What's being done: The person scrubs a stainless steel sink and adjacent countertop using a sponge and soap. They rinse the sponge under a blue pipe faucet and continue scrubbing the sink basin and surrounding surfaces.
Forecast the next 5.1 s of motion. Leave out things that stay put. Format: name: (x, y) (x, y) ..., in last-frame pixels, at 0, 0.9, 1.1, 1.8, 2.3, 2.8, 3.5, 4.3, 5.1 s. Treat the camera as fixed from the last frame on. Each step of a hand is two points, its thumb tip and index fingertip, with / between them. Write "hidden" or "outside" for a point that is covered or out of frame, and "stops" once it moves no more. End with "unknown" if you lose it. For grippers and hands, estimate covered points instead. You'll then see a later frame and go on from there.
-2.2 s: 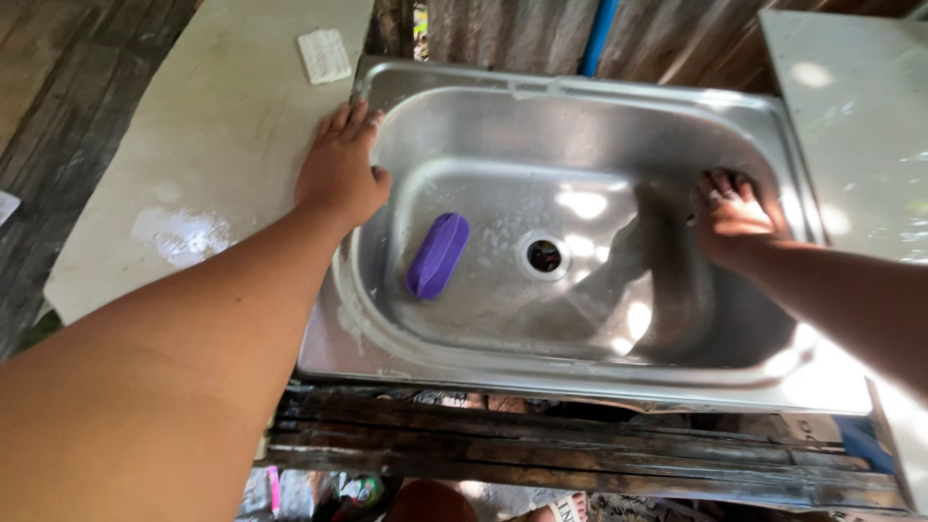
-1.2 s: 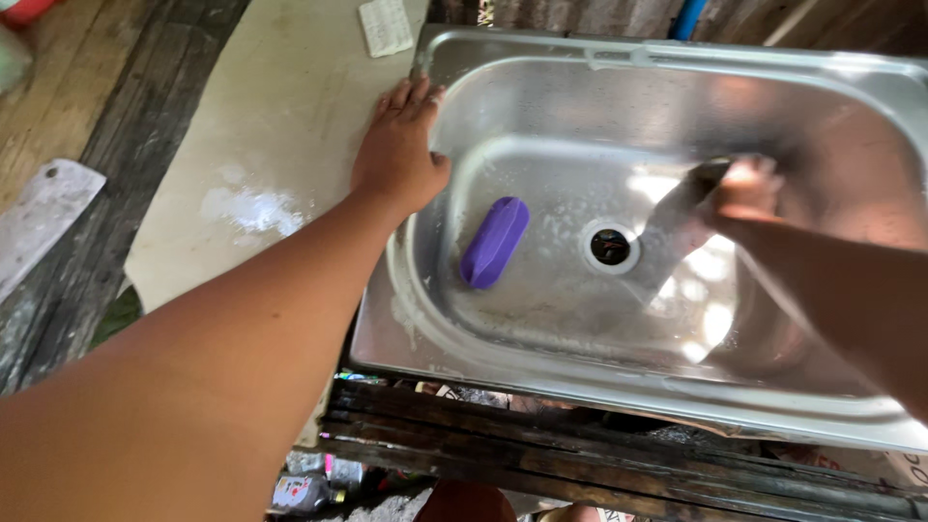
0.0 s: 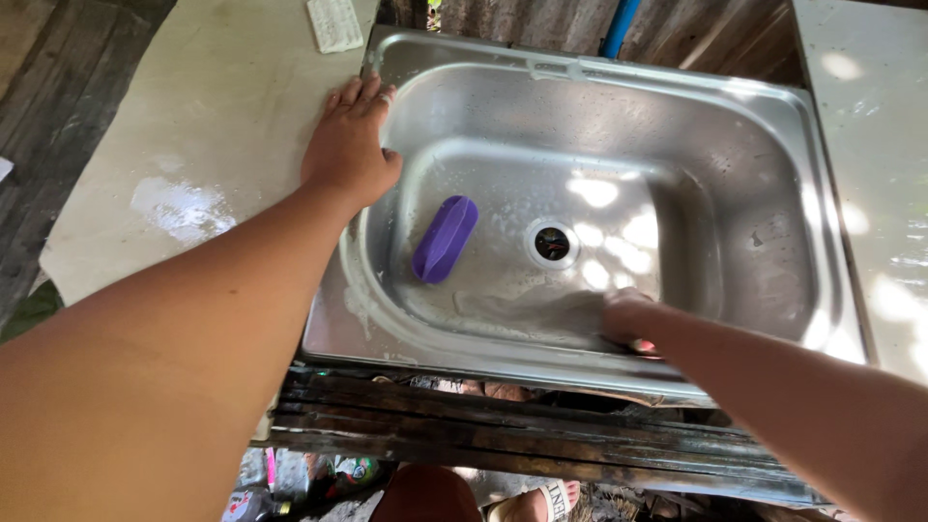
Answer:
yellow-green sponge: hidden (436, 235) (420, 202) (433, 130) (394, 225) (368, 244) (446, 123) (448, 121) (508, 128)
purple scrub brush: (445, 239) (431, 193) (483, 166) stops
left hand: (389, 151)/(387, 88) (387, 151)/(385, 90) (377, 145)/(376, 93) (374, 134)/(383, 92) (370, 134)/(382, 90) (371, 113)/(380, 87) stops
right hand: (593, 327)/(609, 330) (453, 242)/(458, 239) (419, 216)/(427, 207) (430, 135)/(435, 126) (401, 216)/(388, 204) (372, 256)/(361, 233) (437, 98)/(440, 104) (471, 121)/(466, 129) (523, 96)/(515, 105)

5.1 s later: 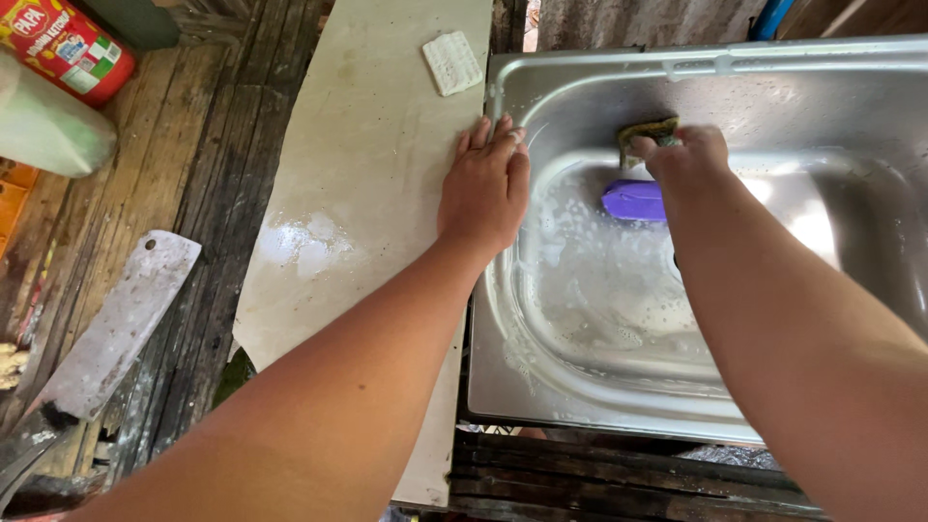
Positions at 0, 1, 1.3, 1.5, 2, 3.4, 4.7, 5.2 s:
yellow-green sponge: (645, 136) (618, 110) (770, 137) (706, 149) (725, 189) (716, 297) (716, 277) (653, 226)
left hand: (520, 151)/(519, 134) (523, 167)/(524, 135) (517, 187)/(521, 129) (515, 191)/(521, 130) (516, 193)/(523, 135) (538, 237)/(524, 159) (539, 192)/(536, 124) (537, 194)/(533, 122)
right hand: (665, 100)/(651, 110) (643, 101)/(649, 112) (791, 131)/(768, 139) (696, 149)/(704, 158) (731, 210)/(752, 188) (741, 303)/(722, 293) (729, 290)/(744, 297) (686, 242)/(673, 225)

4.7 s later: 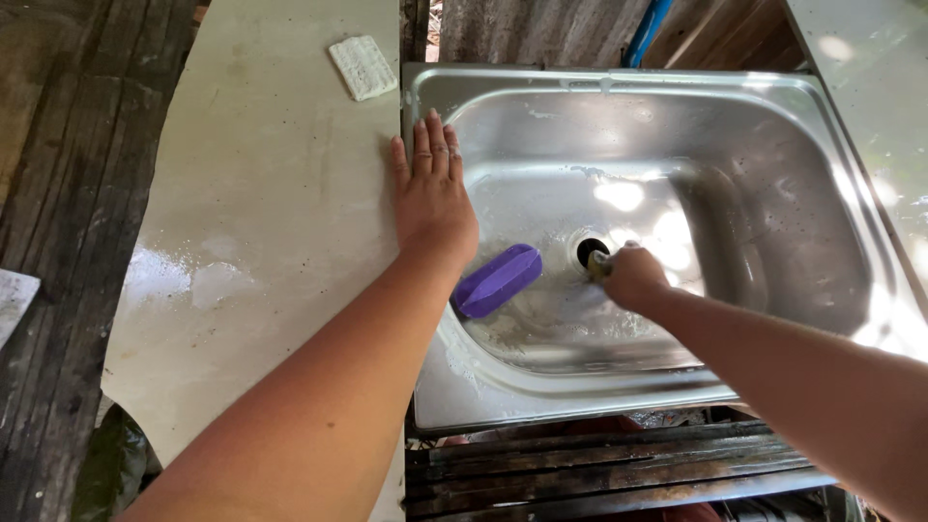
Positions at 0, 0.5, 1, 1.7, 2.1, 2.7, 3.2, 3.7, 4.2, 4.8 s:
yellow-green sponge: (597, 265) (547, 223) (589, 271) (632, 215) (641, 211) (658, 203) (563, 184) (678, 279) (702, 246) (529, 344)
right hand: (608, 276)/(619, 281) (574, 237)/(563, 222) (586, 293)/(600, 295) (629, 242)/(643, 241) (552, 288)/(570, 299) (645, 209)/(667, 193) (585, 204)/(573, 200) (678, 236)/(696, 231) (701, 249)/(718, 254) (543, 347)/(564, 361)

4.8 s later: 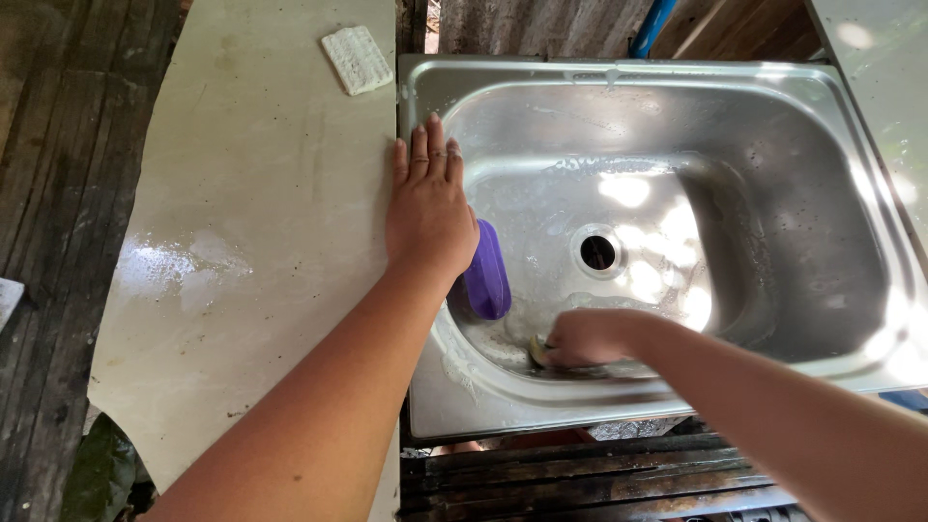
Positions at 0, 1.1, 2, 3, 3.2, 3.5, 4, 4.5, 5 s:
yellow-green sponge: (541, 352) (461, 293) (429, 265) (435, 358) (437, 352) (466, 383) (449, 394) (411, 247) (400, 81)
left hand: (464, 200)/(449, 140) (435, 174)/(443, 120) (427, 143)/(428, 118) (434, 155)/(441, 141) (439, 162)/(446, 148) (455, 169)/(450, 154) (438, 149)/(442, 145) (349, 107)/(407, 120) (389, 112)/(385, 92)
right hand: (556, 355)/(578, 370) (456, 273)/(464, 284) (424, 277)/(447, 255) (432, 393)/(442, 369) (425, 375)/(434, 344) (469, 412)/(463, 389) (455, 412)/(449, 399) (410, 261)/(405, 233) (404, 95)/(407, 76)

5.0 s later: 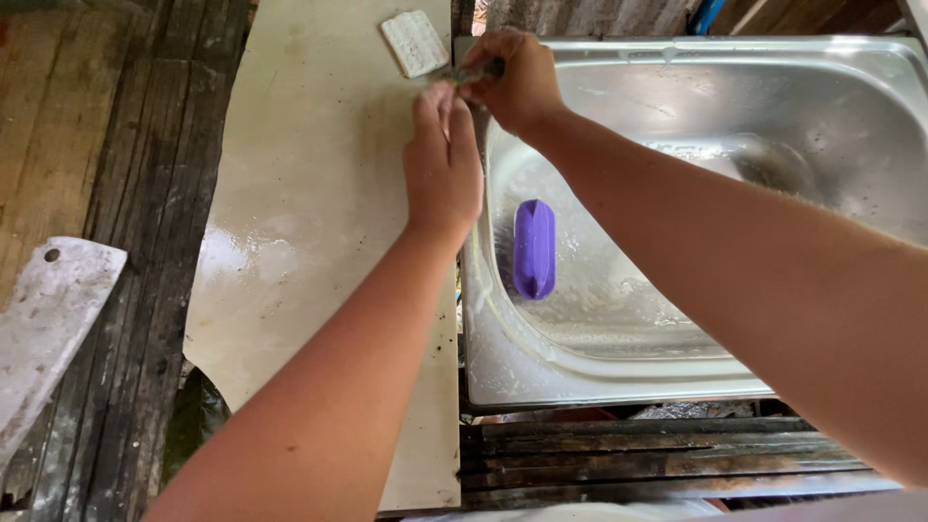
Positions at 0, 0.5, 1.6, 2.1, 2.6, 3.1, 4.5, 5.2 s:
yellow-green sponge: (464, 74) (492, 69) (487, 55) (647, 55) (827, 49) (908, 67) (886, 393) (884, 387)
left hand: (459, 108)/(454, 87) (478, 166)/(482, 121) (480, 161)/(488, 126) (496, 163)/(501, 127) (512, 160)/(516, 106) (515, 156)/(520, 111) (565, 314)/(535, 259) (584, 340)/(559, 353)
right hand: (467, 89)/(471, 70) (495, 64)/(503, 58) (503, 62)/(496, 59) (655, 60)/(646, 50) (833, 48)/(829, 36) (922, 89)/(924, 84) (891, 404)/(886, 372) (907, 404)/(884, 372)

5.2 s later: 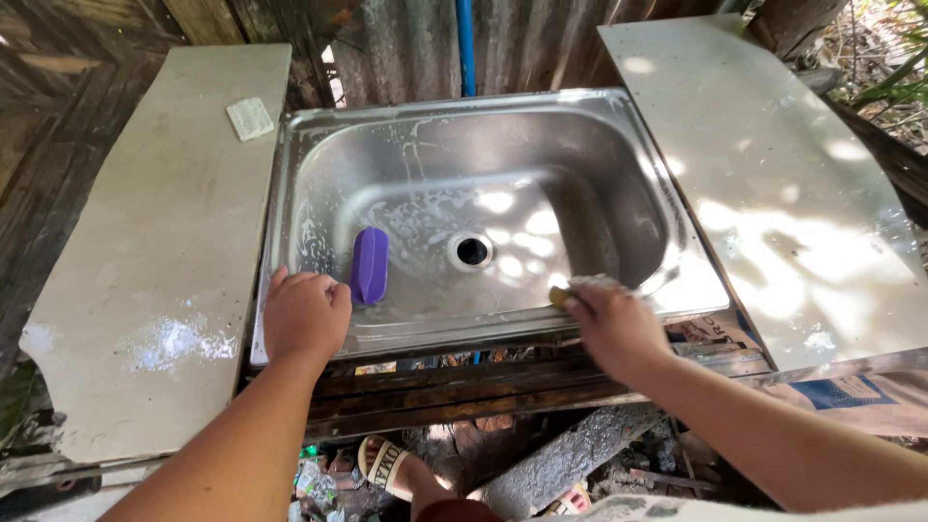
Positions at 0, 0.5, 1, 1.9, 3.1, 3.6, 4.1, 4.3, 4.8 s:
yellow-green sponge: (568, 297) (656, 290) (827, 260) (746, 286) (764, 248) (824, 244) (794, 286) (891, 239) (838, 217)
left hand: (340, 283)/(334, 301) (346, 281)/(337, 298) (464, 298)/(443, 325) (567, 290)/(542, 314) (568, 287)/(542, 312) (568, 287)/(543, 311) (570, 287)/(543, 308) (573, 288)/(546, 307) (572, 290)/(550, 303)
right hand: (574, 303)/(574, 290) (671, 302)/(659, 274) (818, 255)/(819, 255) (769, 308)/(761, 282) (772, 271)/(772, 258) (828, 253)/(841, 237) (821, 295)/(804, 275) (910, 216)/(900, 232) (835, 182)/(847, 233)

